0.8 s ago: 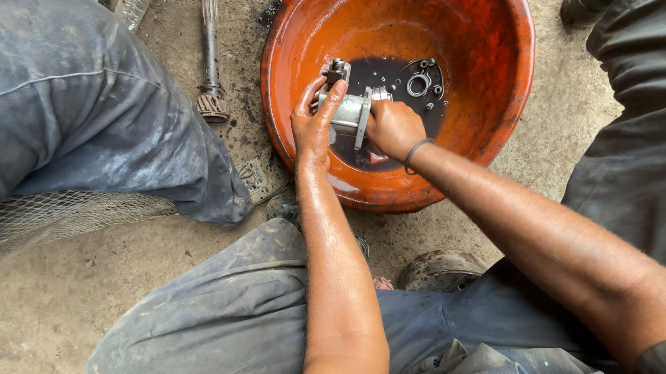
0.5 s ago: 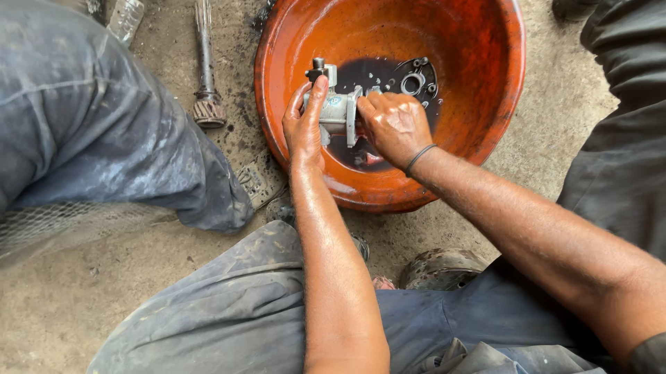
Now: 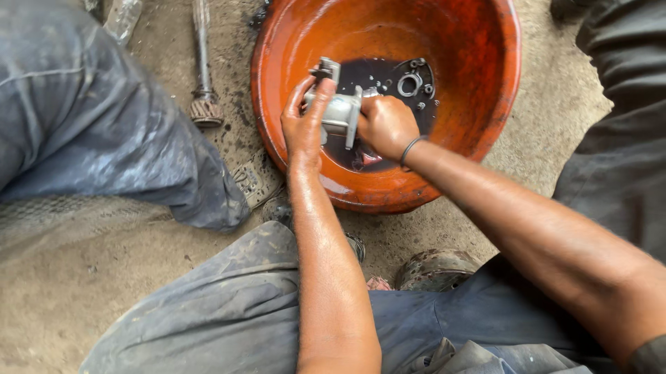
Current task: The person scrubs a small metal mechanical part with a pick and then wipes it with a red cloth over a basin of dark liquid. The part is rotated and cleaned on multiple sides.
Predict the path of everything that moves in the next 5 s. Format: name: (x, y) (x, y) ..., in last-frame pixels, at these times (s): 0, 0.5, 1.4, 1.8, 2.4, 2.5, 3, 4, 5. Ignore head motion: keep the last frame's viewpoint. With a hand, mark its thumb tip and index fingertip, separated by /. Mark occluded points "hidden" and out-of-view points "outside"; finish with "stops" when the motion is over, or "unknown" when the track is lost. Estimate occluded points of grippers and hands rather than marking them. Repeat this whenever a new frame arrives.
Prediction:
silver metal housing with flange: (336, 110) (333, 113) (331, 106) (336, 108) (330, 106) (326, 105) (329, 107) (335, 110) (298, 102)
red cloth: (369, 155) (365, 144) (367, 155) (371, 137) (373, 149) (369, 153) (369, 154) (372, 140) (334, 101)
left hand: (324, 85)/(317, 77) (325, 93)/(314, 78) (298, 84)/(314, 79) (301, 80)/(315, 76) (296, 78)/(313, 80) (291, 82)/(309, 80) (293, 85)/(310, 82) (302, 79)/(315, 79) (252, 100)/(273, 76)
right hand: (351, 115)/(358, 121) (350, 118)/(351, 132) (363, 119)/(365, 117) (356, 110)/(361, 124) (356, 110)/(362, 117) (354, 115)/(362, 112) (358, 112)/(363, 115) (349, 112)/(359, 122) (331, 107)/(354, 92)

